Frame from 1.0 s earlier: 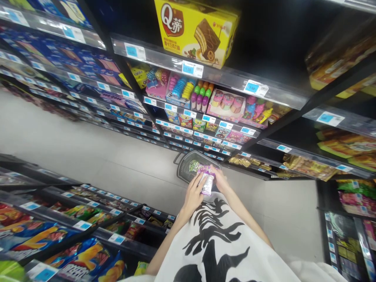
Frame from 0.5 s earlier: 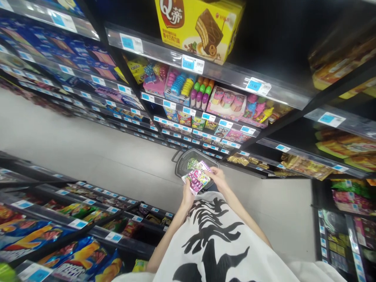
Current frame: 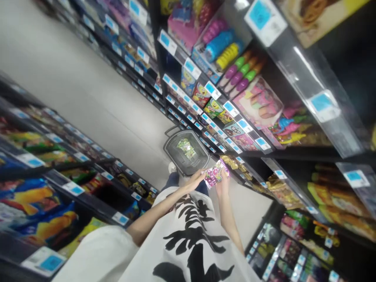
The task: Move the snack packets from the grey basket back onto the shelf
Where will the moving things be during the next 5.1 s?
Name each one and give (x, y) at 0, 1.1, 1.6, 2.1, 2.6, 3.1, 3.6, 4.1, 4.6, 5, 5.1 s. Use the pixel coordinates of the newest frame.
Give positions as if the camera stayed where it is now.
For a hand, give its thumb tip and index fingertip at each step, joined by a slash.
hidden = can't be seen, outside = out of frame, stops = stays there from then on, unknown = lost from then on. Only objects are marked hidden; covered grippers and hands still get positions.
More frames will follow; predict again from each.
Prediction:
purple candy packet: (216, 174) (220, 152) (221, 152) (221, 151) (218, 153) (191, 173) (172, 174) (159, 174) (146, 156) (143, 148) (141, 151)
left hand: (206, 173)/(208, 172) (218, 145)/(220, 143) (218, 143)/(220, 142) (218, 143)/(220, 142) (209, 151)/(210, 148) (194, 174)/(193, 171) (172, 175)/(170, 176) (159, 175)/(160, 177) (146, 162)/(148, 160) (140, 164)/(142, 163) (133, 164)/(135, 163)
right hand: (223, 168)/(219, 167) (221, 149)/(221, 144) unknown

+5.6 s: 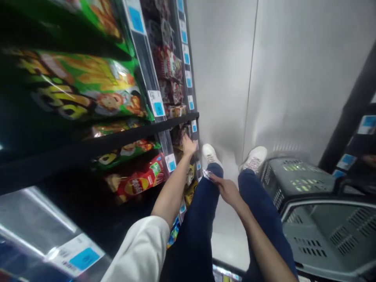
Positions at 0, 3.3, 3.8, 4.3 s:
right hand: (218, 183)/(210, 176) (216, 165)/(214, 164) (241, 198)/(236, 194) (297, 224)/(286, 216)

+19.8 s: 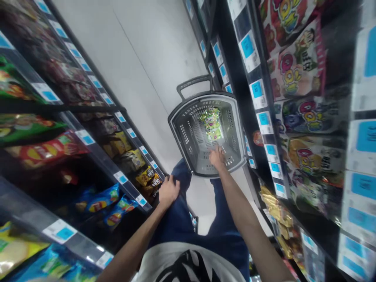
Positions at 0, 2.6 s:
green candy packet: (213, 128) (204, 208)

